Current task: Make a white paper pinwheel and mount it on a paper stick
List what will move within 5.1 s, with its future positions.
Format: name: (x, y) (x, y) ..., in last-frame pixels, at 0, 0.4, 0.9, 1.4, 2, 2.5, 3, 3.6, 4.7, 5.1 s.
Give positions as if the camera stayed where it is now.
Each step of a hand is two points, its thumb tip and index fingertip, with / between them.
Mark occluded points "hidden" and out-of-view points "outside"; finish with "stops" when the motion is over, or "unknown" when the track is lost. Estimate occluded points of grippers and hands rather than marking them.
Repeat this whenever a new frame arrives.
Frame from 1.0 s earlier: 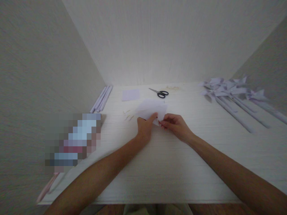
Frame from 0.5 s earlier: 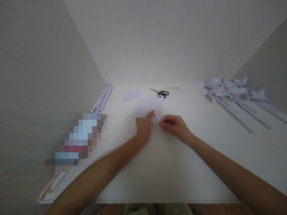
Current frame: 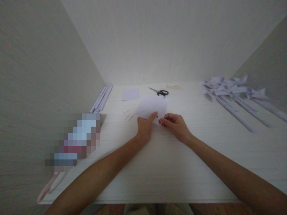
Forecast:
white paper pinwheel sheet: (152, 107) (149, 108) (156, 109) (162, 108) (159, 106) (156, 107) (152, 107) (150, 107) stops
left hand: (157, 112)/(155, 114) (154, 111)/(152, 113) (160, 114)/(159, 114) (158, 113)/(158, 113) (159, 113)/(158, 113) (161, 114)/(158, 111) (157, 112)/(153, 107) stops
right hand: (159, 119)/(161, 123) (159, 122)/(160, 123) (164, 115)/(166, 119) (166, 115)/(166, 116) (163, 117)/(165, 121) (160, 119)/(162, 123) (159, 121)/(161, 125) (164, 118)/(164, 126) (160, 121)/(161, 125) (160, 124)/(161, 128)

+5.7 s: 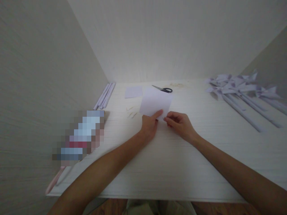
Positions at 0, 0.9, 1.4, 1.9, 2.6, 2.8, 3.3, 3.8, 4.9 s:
white paper pinwheel sheet: (156, 103) (157, 103) (156, 103) (156, 103) (159, 104) (161, 104) (162, 105) (165, 109) (165, 107)
thin wooden toothpick: (165, 119) (164, 120) (164, 121) (170, 114) (170, 116) (171, 115) (176, 111) (175, 110) (178, 112)
left hand: (163, 110)/(159, 105) (165, 111)/(162, 109) (163, 109)/(160, 108) (164, 109)/(160, 104) (158, 107)/(156, 103) (160, 108)/(158, 105) (162, 109)/(160, 108) (164, 110)/(164, 109) (166, 111)/(164, 110)
right hand: (164, 118)/(166, 121) (166, 116)/(168, 120) (164, 119)/(165, 121) (170, 114)/(171, 109) (166, 118)/(167, 116) (167, 116)/(168, 114) (170, 112)/(172, 113) (169, 110)/(171, 112) (170, 108)/(171, 111)

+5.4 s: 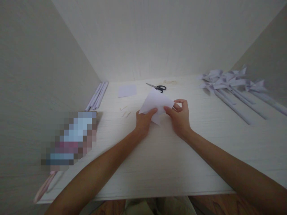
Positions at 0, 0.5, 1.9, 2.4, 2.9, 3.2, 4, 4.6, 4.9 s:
white paper pinwheel sheet: (157, 106) (160, 104) (161, 112) (159, 110) stops
left hand: (157, 108)/(155, 107) (160, 109)/(158, 106) (160, 113)/(158, 111) (159, 113)/(158, 112) stops
right hand: (165, 107)/(176, 102) (164, 109)/(174, 101) (172, 119)/(169, 116) (171, 120)/(169, 119) (167, 113)/(168, 114) (168, 110)/(169, 111) (165, 113)/(167, 113) (163, 113)/(165, 113) (163, 113)/(165, 114)

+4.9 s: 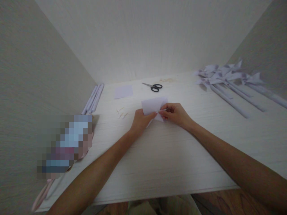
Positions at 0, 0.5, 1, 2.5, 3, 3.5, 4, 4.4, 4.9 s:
white paper pinwheel sheet: (155, 109) (156, 109) (156, 108) (160, 103) (158, 103) (158, 109) stops
right hand: (158, 112)/(161, 113) (159, 112)/(161, 113) (161, 109)/(164, 103) (161, 107)/(168, 98) (158, 109)/(164, 101) (169, 113)/(164, 96) (168, 119)/(166, 116) (166, 113)/(167, 113) (164, 110)/(166, 114)

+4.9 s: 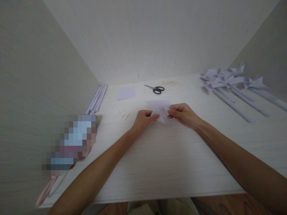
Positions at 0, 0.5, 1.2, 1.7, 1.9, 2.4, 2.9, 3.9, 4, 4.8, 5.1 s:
white paper pinwheel sheet: (160, 112) (160, 111) (160, 112) (160, 112) (161, 112) (161, 112) (160, 111) (169, 131) (169, 131) (163, 115) (163, 115)
thin wooden toothpick: hidden (175, 107) (170, 112) (169, 112) (169, 113) (169, 113) (167, 113) hidden hidden hidden hidden
left hand: (159, 115)/(159, 119) (159, 115)/(159, 119) (160, 116)/(158, 120) (160, 116)/(158, 121) (160, 116)/(158, 121) (160, 116)/(158, 121) (160, 116)/(159, 119) (164, 133)/(163, 134) (165, 133)/(164, 134) (162, 116)/(161, 117) (162, 115)/(161, 116)
right hand: (167, 112)/(169, 116) (168, 111)/(170, 110) (163, 115)/(166, 116) (162, 115)/(167, 117) (162, 116)/(167, 117) (163, 115)/(166, 117) (162, 115)/(166, 117) (167, 132)/(165, 126) (167, 132)/(164, 126) (164, 114)/(166, 109) (163, 113)/(167, 110)

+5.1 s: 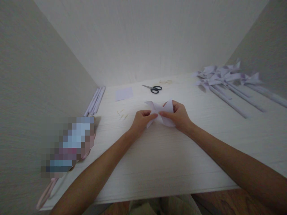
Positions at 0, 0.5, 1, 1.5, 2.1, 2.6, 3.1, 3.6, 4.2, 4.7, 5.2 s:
left hand: (159, 115)/(159, 115) (157, 115)/(158, 116) (155, 113)/(156, 114) (156, 115)/(157, 116) (157, 116)/(157, 119) (157, 116)/(159, 118) (158, 121)/(159, 122) (154, 111)/(157, 113) (157, 113)/(157, 113) (158, 116)/(158, 118) (158, 114)/(159, 115)
right hand: (160, 113)/(164, 109) (160, 113)/(163, 109) (170, 104)/(168, 95) (167, 115)/(168, 114) (160, 115)/(163, 116) (159, 115)/(164, 115) (162, 120)/(160, 101) (160, 112)/(165, 96) (159, 111)/(164, 98) (161, 116)/(162, 102) (160, 114)/(165, 101)

